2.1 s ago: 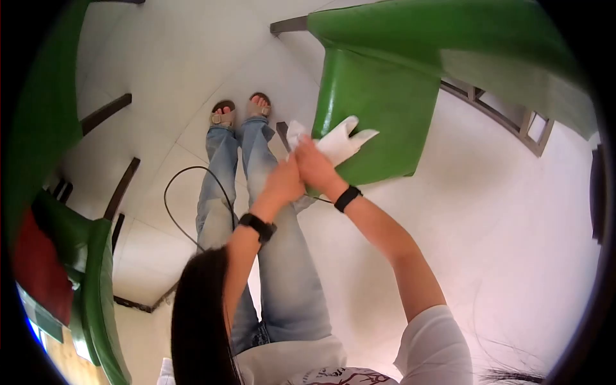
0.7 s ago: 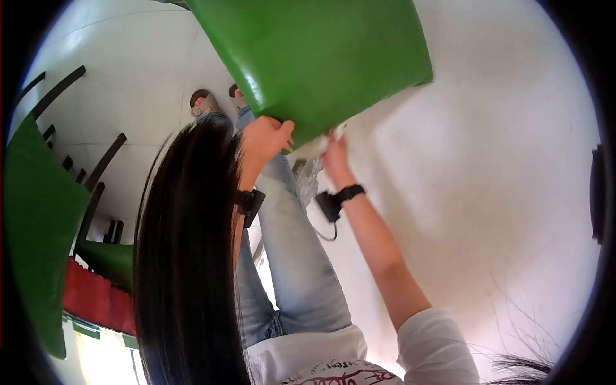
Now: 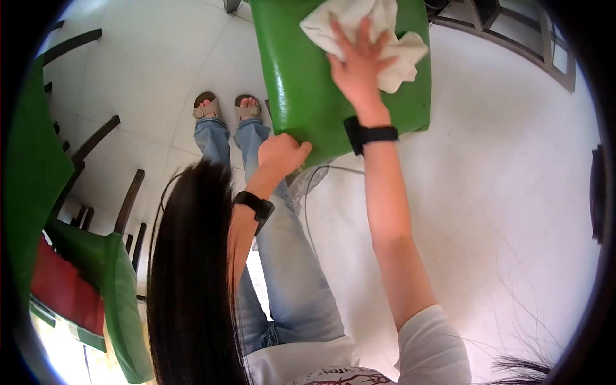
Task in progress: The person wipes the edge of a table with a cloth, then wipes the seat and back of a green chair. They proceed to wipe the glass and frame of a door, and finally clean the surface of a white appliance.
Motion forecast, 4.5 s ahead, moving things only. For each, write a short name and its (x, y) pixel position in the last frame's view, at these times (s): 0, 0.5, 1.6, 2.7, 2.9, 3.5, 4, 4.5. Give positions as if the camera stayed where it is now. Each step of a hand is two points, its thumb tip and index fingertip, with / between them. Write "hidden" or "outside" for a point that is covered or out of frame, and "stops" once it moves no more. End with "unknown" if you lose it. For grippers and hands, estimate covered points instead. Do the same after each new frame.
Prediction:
white cloth: (364, 34) (327, 139) hidden hidden hidden hidden hidden hidden
left hand: (306, 146)/(295, 159) (297, 170)/(292, 167) unknown
right hand: (335, 54)/(335, 25) (325, 181)/(309, 158) unknown

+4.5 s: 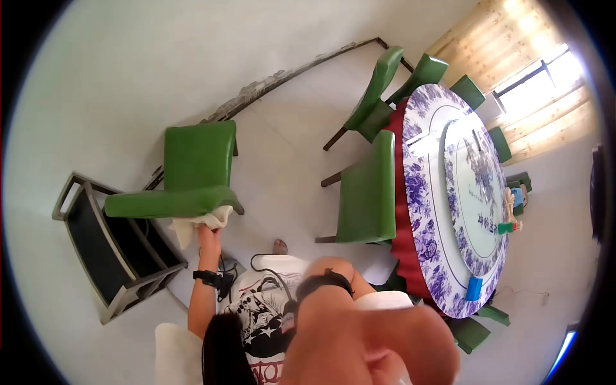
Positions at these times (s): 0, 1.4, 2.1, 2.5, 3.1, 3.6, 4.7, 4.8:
white cloth: (200, 222) (122, 183) (124, 230) (142, 268) (152, 246) (156, 240) (168, 221) (173, 218)
green chair: (193, 188) (174, 184) (188, 212) (190, 230) (197, 219) (199, 218) (212, 233) (216, 235)
left hand: (200, 218)/(203, 212) (111, 191)/(112, 192) (111, 234)/(116, 233) (133, 268)/(136, 265) (149, 251)/(146, 247) (150, 242)/(149, 242) (182, 226)/(172, 225) (185, 223)/(181, 223)
right hand: outside (173, 204)/(188, 191) (195, 251)/(207, 249) (205, 281)/(213, 275) (205, 259)/(226, 243) (209, 236)/(238, 234) (233, 261)/(237, 264) (235, 264)/(238, 268)

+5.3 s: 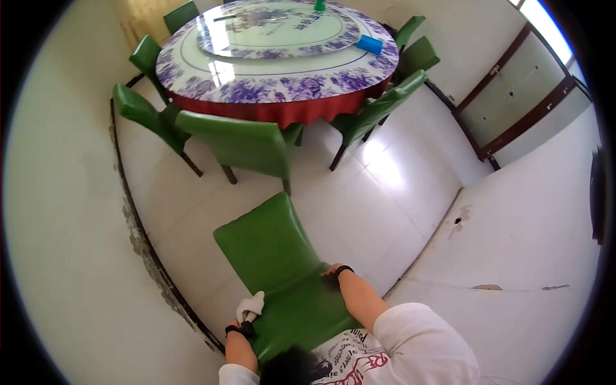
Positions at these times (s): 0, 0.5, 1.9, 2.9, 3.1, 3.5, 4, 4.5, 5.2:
white cloth: (250, 306) (266, 268) (267, 293) (257, 279) (254, 279) (252, 276) (212, 306) (172, 339) (176, 380)
green chair: (284, 279) (305, 254) (306, 286) (296, 254) (294, 253) (287, 260) (235, 284) (182, 307) (177, 310)
left hand: (261, 298)/(260, 307) (278, 269)/(276, 272) (247, 287)/(241, 277) (252, 282)/(256, 284) (254, 278)/(263, 283) (245, 276)/(255, 276) (209, 305)/(219, 303) (167, 340)/(173, 336) outside
right hand: (323, 276)/(327, 280) (338, 268)/(341, 274) (359, 293)/(349, 278) (346, 263)/(354, 259) (346, 262)/(359, 258) (346, 262)/(344, 256) (298, 262)/(295, 257) (233, 284)/(231, 280) (208, 303)/(213, 294)

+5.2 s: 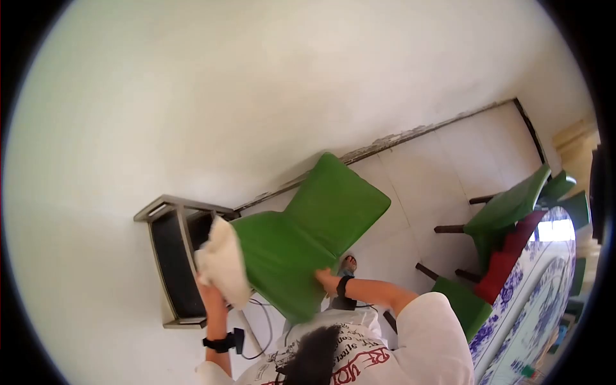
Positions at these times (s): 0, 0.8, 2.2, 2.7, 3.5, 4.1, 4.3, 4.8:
white cloth: (223, 260) (225, 240) (229, 252) (210, 245) (278, 196) (447, 222) (497, 238) (545, 218)
green chair: (308, 234) (280, 222) (281, 223) (267, 219) (252, 229) stops
left hand: (213, 269)/(206, 260) (209, 234)/(202, 223) (209, 250)/(199, 247) (185, 244)/(181, 243) (287, 209)/(280, 192) (442, 219)/(444, 190) (488, 237)/(499, 214) (542, 208)/(549, 197)
right hand: (310, 271)/(318, 269) (231, 267)/(234, 257) (340, 180)/(351, 186) (331, 181)/(339, 190) (290, 208)/(288, 202) (452, 240)/(454, 225) (497, 256)/(506, 250) (537, 236)/(548, 241)

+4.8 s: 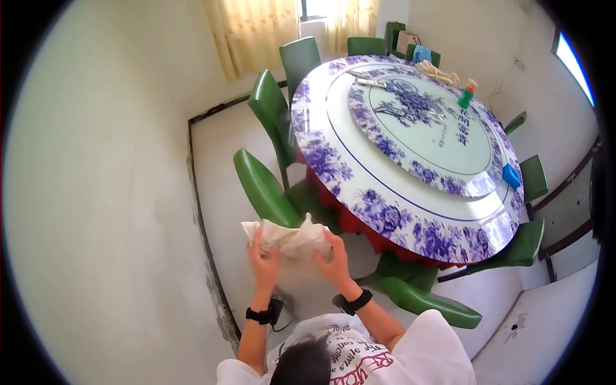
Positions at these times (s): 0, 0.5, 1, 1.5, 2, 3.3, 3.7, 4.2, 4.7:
white cloth: (289, 239) (260, 203) (245, 169) (248, 158) (248, 163) (289, 247) (399, 304) (464, 379) (495, 382)
left hand: (275, 247)/(260, 228) (252, 217)/(258, 195) (227, 169)/(234, 157) (227, 159)/(246, 144) (230, 176)/(247, 163) (291, 263)/(307, 267) (387, 308)/(411, 307) (528, 360)/(534, 352) unknown
right hand: (314, 254)/(323, 229) (259, 228)/(262, 203) (243, 185)/(250, 160) (237, 168)/(247, 152) (234, 185)/(242, 170) (294, 283)/(307, 269) (388, 329)/(410, 316) outside (494, 384)/(503, 380)

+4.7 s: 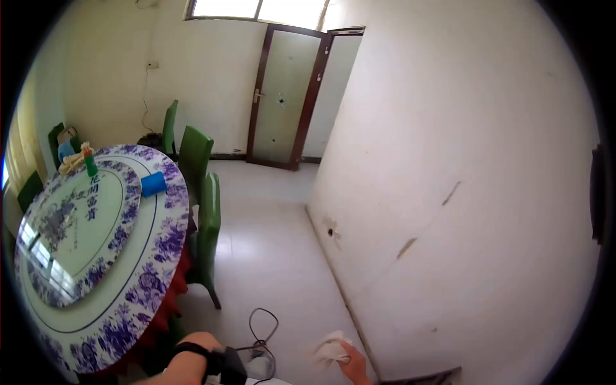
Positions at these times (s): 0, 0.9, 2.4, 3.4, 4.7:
white cloth: (331, 350) (349, 193) (254, 101) (265, 89) (272, 86)
right hand: (337, 350)/(338, 337) (350, 200)/(353, 190) (259, 101)/(257, 98) (266, 92)/(264, 89) (272, 91)/(274, 89)

